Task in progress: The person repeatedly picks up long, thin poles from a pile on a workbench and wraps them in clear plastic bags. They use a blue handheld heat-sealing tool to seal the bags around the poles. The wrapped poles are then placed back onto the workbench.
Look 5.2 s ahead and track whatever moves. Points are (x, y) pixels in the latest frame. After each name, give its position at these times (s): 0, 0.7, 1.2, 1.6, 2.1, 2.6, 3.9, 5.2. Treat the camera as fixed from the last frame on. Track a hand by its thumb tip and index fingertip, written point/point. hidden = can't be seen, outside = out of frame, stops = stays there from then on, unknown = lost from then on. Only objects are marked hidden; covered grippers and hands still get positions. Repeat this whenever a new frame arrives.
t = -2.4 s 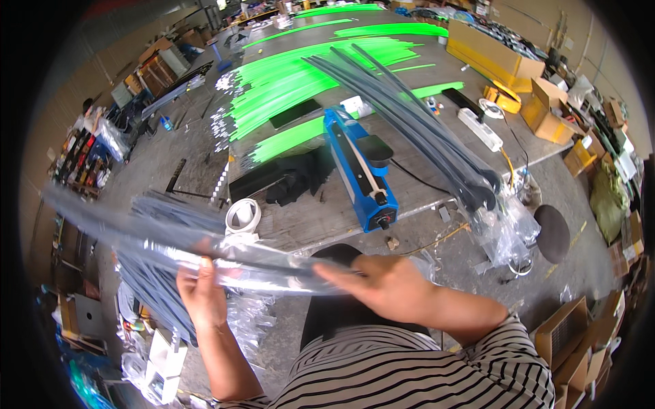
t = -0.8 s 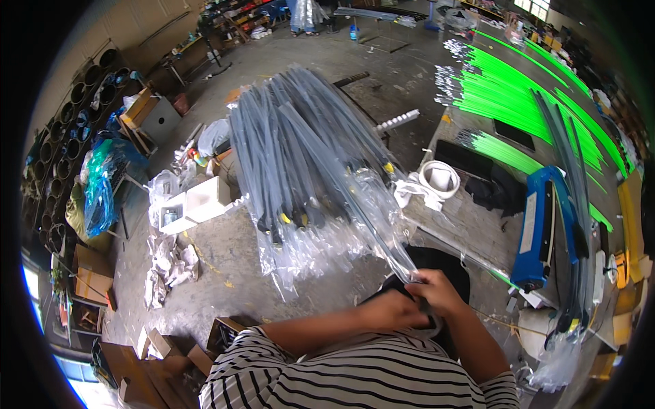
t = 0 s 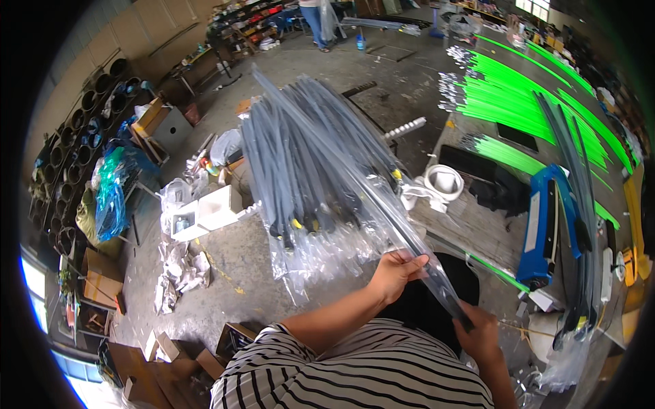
long dark pole in clear plastic sleeve: (370, 196) (405, 222) (410, 229) (416, 231) (401, 227) (410, 234) (444, 172) (443, 167)
left hand: (422, 251)/(416, 254) (363, 199)/(369, 197) (352, 198)/(362, 197) (358, 200)/(366, 196) (366, 216)/(369, 198) (357, 205)/(363, 196) (463, 179)/(460, 173) (466, 177)/(463, 170)
right hand: (455, 322)/(461, 300) (544, 310)/(537, 312) (517, 319)/(525, 314) (550, 310)/(549, 317) (542, 301)/(538, 305) (548, 305)/(547, 299) (573, 227)/(570, 240) (558, 274)/(559, 262)

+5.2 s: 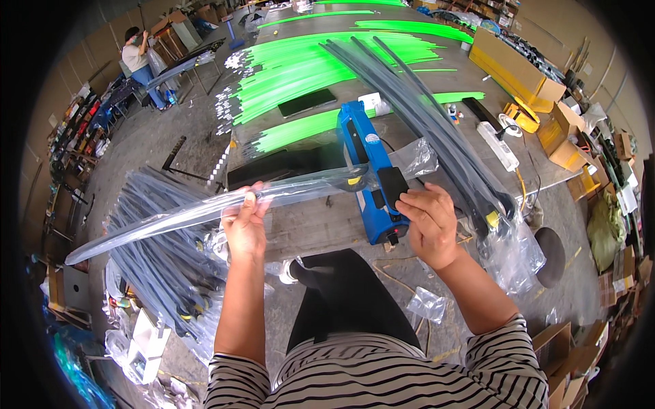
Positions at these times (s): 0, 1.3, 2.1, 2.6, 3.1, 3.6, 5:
long dark pole in clear plastic sleeve: (225, 203) (200, 269) (378, 67) hidden hidden hidden hidden
long dark pole in clear plastic sleeve: hidden hidden hidden hidden (144, 279) (176, 273) (246, 283)
left hand: (252, 195)/(248, 189) (191, 272)/(186, 256) (273, 290)/(269, 264) (211, 288)/(208, 291) (183, 299)/(179, 308) (241, 288)/(250, 290) (215, 282)/(218, 279)
right hand: (416, 212)/(404, 204) (412, 270)/(412, 265) (485, 228)/(486, 189) (513, 171)/(512, 154) (488, 219)/(495, 202) (289, 308)/(281, 280) (407, 282)/(383, 271)

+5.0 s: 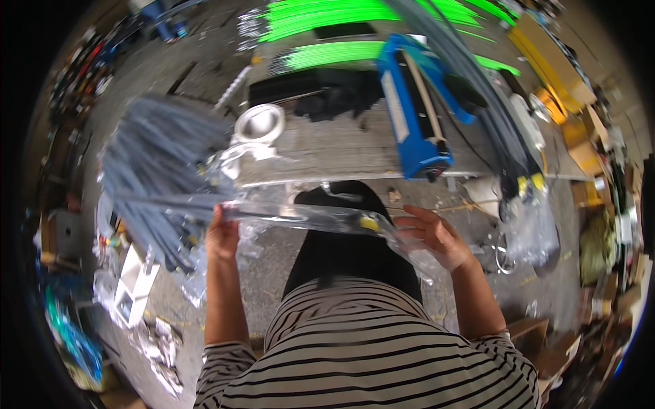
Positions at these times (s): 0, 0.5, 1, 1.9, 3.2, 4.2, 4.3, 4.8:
long dark pole in clear plastic sleeve: (251, 211) (270, 208) (265, 211) (253, 217) (239, 166) (244, 117) (243, 118) (244, 113)
blue heat sealer: (414, 108) (414, 108) (414, 108) (414, 108) (414, 108) (429, 108) (427, 107) (418, 112)
left hand: (216, 208)/(221, 204) (220, 207)/(225, 205) (219, 216)/(220, 210) (248, 217)/(249, 215) (223, 163)/(224, 162) (269, 110)/(265, 114) (269, 110)/(265, 115) (268, 108)/(263, 120)
right hand: (441, 227)/(409, 213) (476, 215)/(468, 218) (487, 211)/(487, 204) (418, 208)/(408, 202) (492, 142)/(489, 150) (489, 143)/(483, 115) (486, 147)/(479, 120) (475, 114)/(475, 103)

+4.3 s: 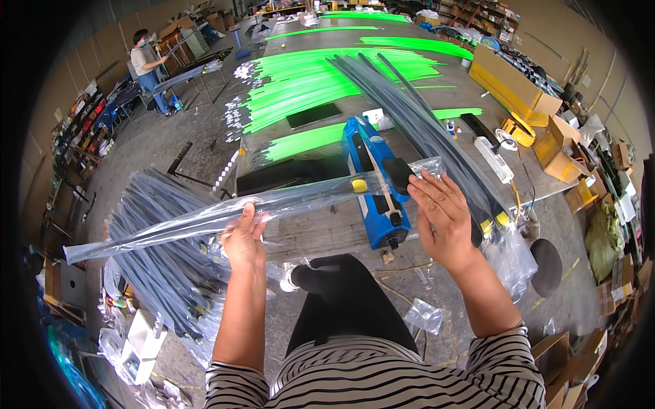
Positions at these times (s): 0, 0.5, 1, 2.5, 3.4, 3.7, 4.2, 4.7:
left hand: (250, 205)/(248, 209) (249, 204)/(246, 213) (249, 206)/(246, 208) (244, 206)/(240, 204) (242, 198)/(240, 203) (237, 200)/(235, 205) (229, 205)/(228, 211) (226, 207)/(226, 211)
right hand: (429, 208)/(415, 188) (422, 177)/(421, 167) (425, 160)/(426, 167) (409, 181)/(407, 168) (404, 169)/(402, 164) (433, 142)/(437, 152) (437, 163)/(437, 171) (436, 166)/(437, 174)

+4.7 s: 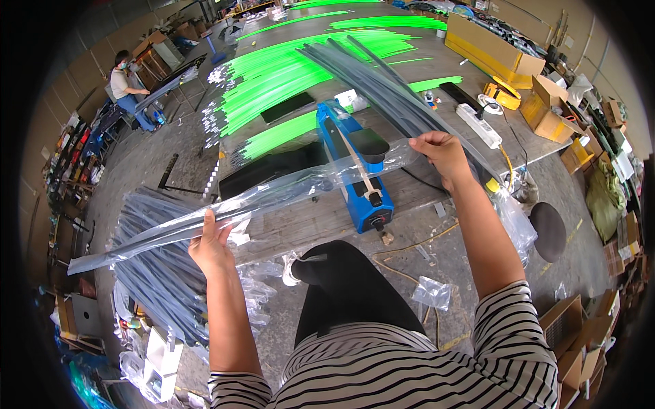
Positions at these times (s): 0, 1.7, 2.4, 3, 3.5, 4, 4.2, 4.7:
left hand: (208, 212)/(210, 216) (215, 205)/(218, 210) (225, 207)/(228, 212) (225, 204)/(228, 207) stops
right hand: (414, 139)/(416, 148) (411, 139)/(405, 146) (404, 147)/(400, 152) (421, 137)/(424, 132) (402, 173)/(383, 159) (398, 189)/(384, 181) (395, 192)/(383, 185) (394, 194)/(382, 186)

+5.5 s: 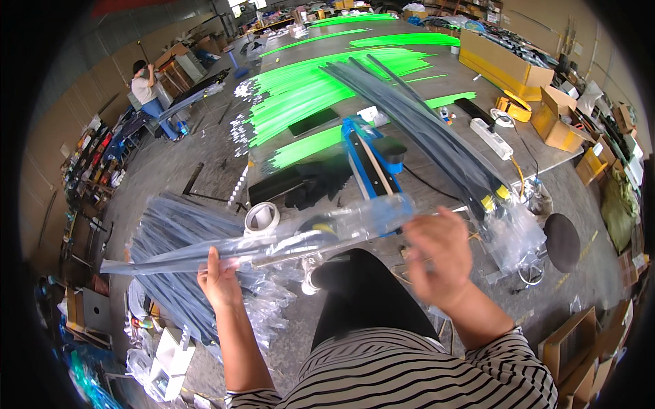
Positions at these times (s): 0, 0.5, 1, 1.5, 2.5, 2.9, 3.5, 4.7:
long dark pole in clear plastic sleeve: (225, 255) (316, 112) hidden hidden hidden hidden hidden hidden
long dark pole in clear plastic sleeve: hidden hidden (186, 290) (192, 285) (238, 287) (243, 287) (263, 296) (273, 306)
left hand: (211, 251)/(216, 255) (283, 271)/(285, 259) (242, 313)/(237, 317) (245, 309)/(246, 310) (239, 283)/(245, 282) (256, 284)/(262, 284) (226, 287)/(228, 285) (178, 310)/(183, 304)
right hand: (416, 249)/(416, 232) (445, 240)/(433, 207) (502, 155)/(503, 143) (352, 280)/(339, 272) (410, 305)/(400, 291) (415, 302)/(406, 289) (413, 309)/(400, 291) (439, 248)/(441, 255)

